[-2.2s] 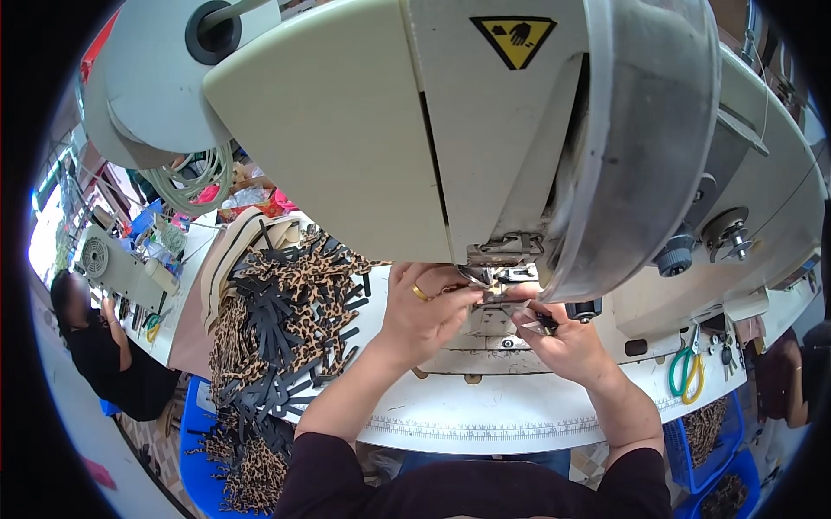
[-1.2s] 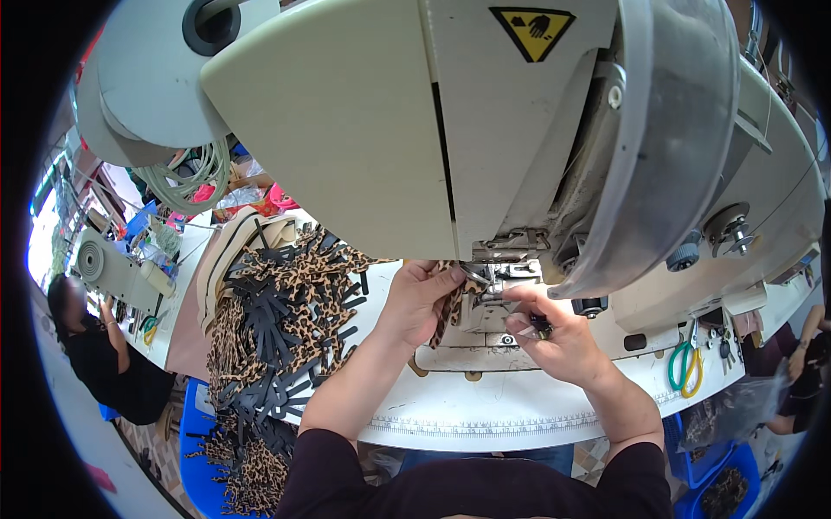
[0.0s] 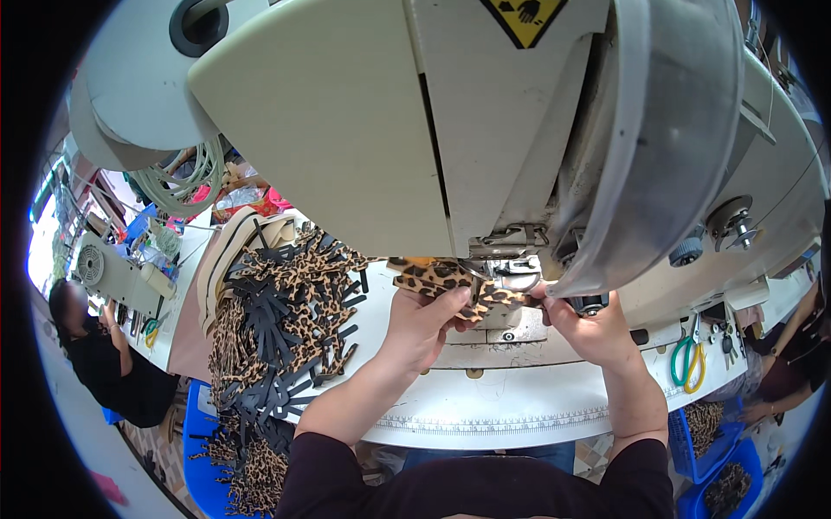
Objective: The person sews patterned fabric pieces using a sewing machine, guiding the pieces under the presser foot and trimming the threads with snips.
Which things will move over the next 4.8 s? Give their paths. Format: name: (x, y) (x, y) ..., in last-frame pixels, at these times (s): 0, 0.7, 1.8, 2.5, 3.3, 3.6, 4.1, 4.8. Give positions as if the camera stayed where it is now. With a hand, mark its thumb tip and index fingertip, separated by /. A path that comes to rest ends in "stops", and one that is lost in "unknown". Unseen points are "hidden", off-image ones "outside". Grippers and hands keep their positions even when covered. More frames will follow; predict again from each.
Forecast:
leopard-print fabric piece: (454, 284) (458, 273) (460, 276) (484, 275) (475, 274) (478, 273) (487, 276) (473, 272)
thread snips: (548, 313) (524, 342) (531, 324) (542, 319) (535, 322) (540, 318) (534, 330) (564, 312)
left hand: (466, 292)/(461, 283) (488, 320)/(497, 308) (492, 324)/(494, 296) (499, 306)/(503, 302) (490, 316)/(498, 307) (491, 304)/(496, 299) (491, 305)/(496, 295) (485, 301)/(490, 292)
right hand: (547, 303)/(541, 302) (502, 341)/(500, 324) (508, 324)/(502, 316) (518, 315)/(518, 314) (510, 312)/(510, 314) (517, 310)/(515, 306) (514, 325)/(515, 292) (534, 306)/(539, 286)

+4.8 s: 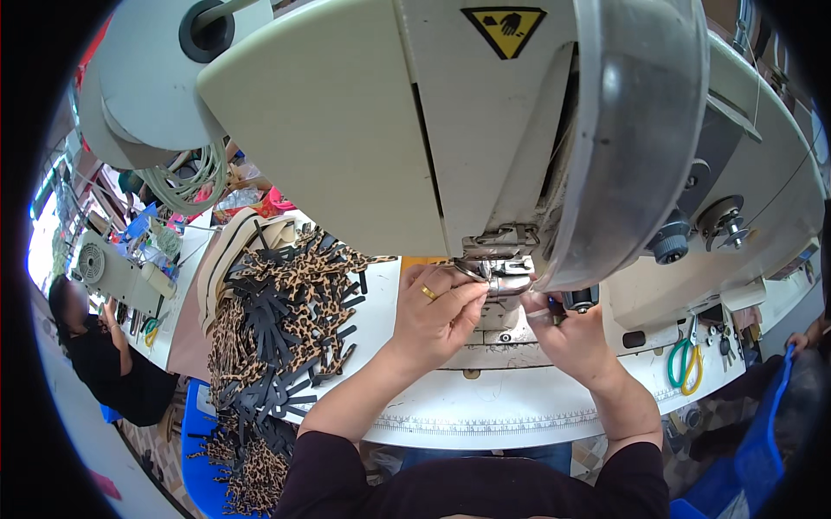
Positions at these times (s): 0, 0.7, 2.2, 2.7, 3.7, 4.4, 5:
leopard-print fabric piece: (465, 270) (468, 285) (474, 336) (471, 308) (462, 302) (446, 304) (462, 300)
thread snips: (553, 309) (547, 315) (520, 325) (535, 314) (532, 318) (521, 329) (520, 329)
left hand: (476, 299)/(481, 289) (460, 294)/(472, 287) (485, 291)/(464, 286) (485, 311)/(462, 299) (457, 301)/(467, 290) (454, 278)/(452, 255) (452, 276)/(448, 255)
right hand: (524, 303)/(528, 283) (526, 310)/(527, 293) (498, 322)/(499, 314) (508, 310)/(506, 288) (509, 316)/(504, 310) (495, 322)/(494, 316) (494, 324)/(490, 313)

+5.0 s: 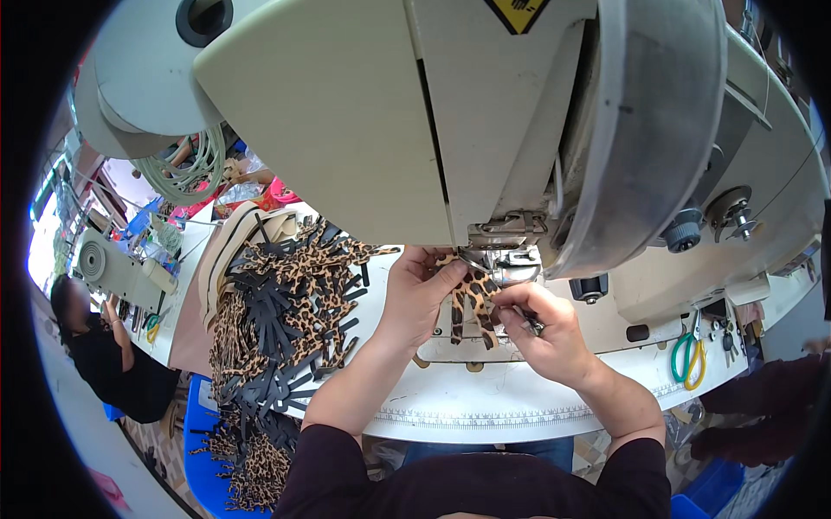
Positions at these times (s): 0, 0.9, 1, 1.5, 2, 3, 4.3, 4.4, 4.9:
leopard-print fabric piece: (470, 291) (492, 285) (488, 286) (474, 280) (484, 295) (472, 327) (490, 337) stops
thread snips: (530, 320) (565, 294) (564, 296) (526, 326) (516, 330) (525, 346) outside hidden hidden
left hand: (460, 266)/(456, 244) (473, 305)/(471, 300) (468, 300)/(464, 295) (486, 313)/(496, 300) (480, 306)/(485, 293) (481, 302)/(469, 292) outside unknown
right hand: (503, 315)/(499, 304) (541, 284)/(538, 279) (538, 289)/(532, 277) (507, 323)/(510, 311) (488, 337)/(496, 282) (500, 347)/(501, 311) outside unknown

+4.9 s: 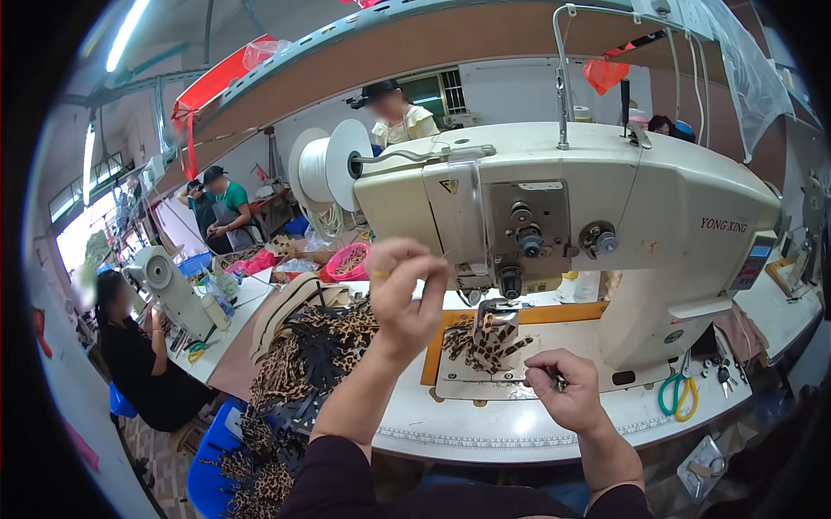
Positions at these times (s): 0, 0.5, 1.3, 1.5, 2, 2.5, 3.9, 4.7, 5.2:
thread snips: (556, 379) (442, 365) (528, 352) (487, 327) (483, 307) (510, 307) (490, 292) (488, 294) (495, 297)
left hand: (446, 271)/(440, 270) (425, 305)/(423, 289) (436, 331)/(437, 324) (440, 316)/(442, 310) (449, 304)/(450, 297) (464, 282)/(464, 277) (470, 276)/(470, 269) (459, 275)/(462, 268) (471, 277)/(472, 271)
right hand: (528, 374)/(527, 365) (429, 354)/(422, 341) (525, 357)/(527, 330) (489, 336)/(487, 313) (468, 311)/(473, 294) (493, 299)/(494, 300) (478, 281)/(470, 280) (473, 281)/(473, 287) (490, 276)/(486, 278)

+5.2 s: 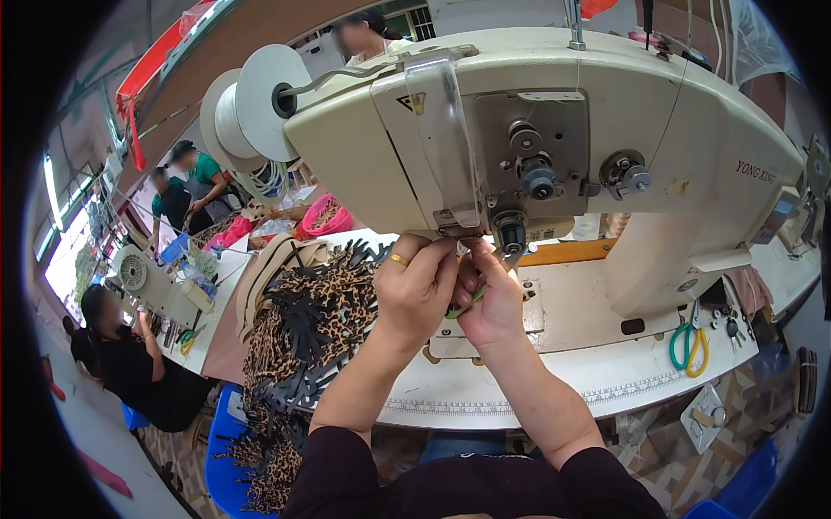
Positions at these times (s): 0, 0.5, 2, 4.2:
thread snips: (490, 276) (489, 278) (416, 385) (526, 295)
left hand: (449, 250)/(450, 242) (449, 251)/(452, 240) (382, 374)/(388, 365) (464, 243)/(462, 240)
right hand: (480, 244)/(473, 247) (478, 242)/(473, 241) (389, 370)/(397, 366) (505, 291)/(503, 290)

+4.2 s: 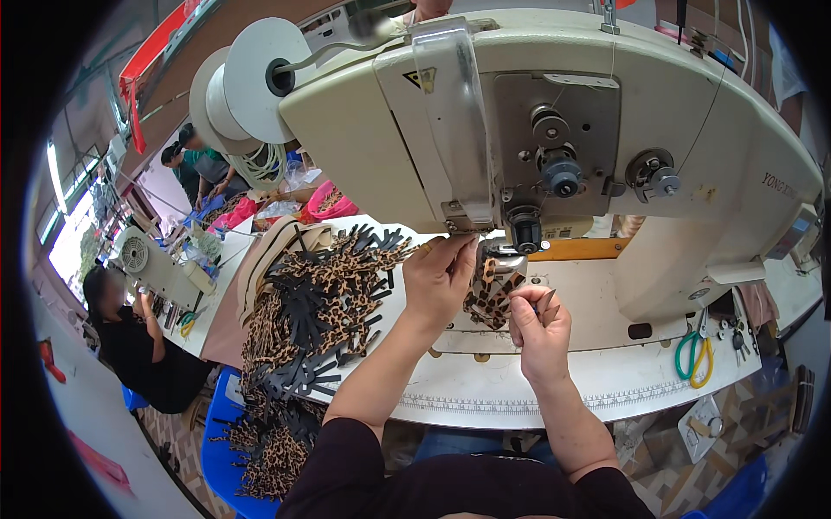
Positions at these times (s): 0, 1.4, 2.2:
thread snips: (540, 305) (513, 284) (559, 288)
left hand: (473, 242)/(471, 238) (463, 261)/(475, 242) (494, 239)/(495, 232)
right hand: (516, 299)/(515, 298) (498, 264)/(499, 259) (533, 273)/(536, 274)

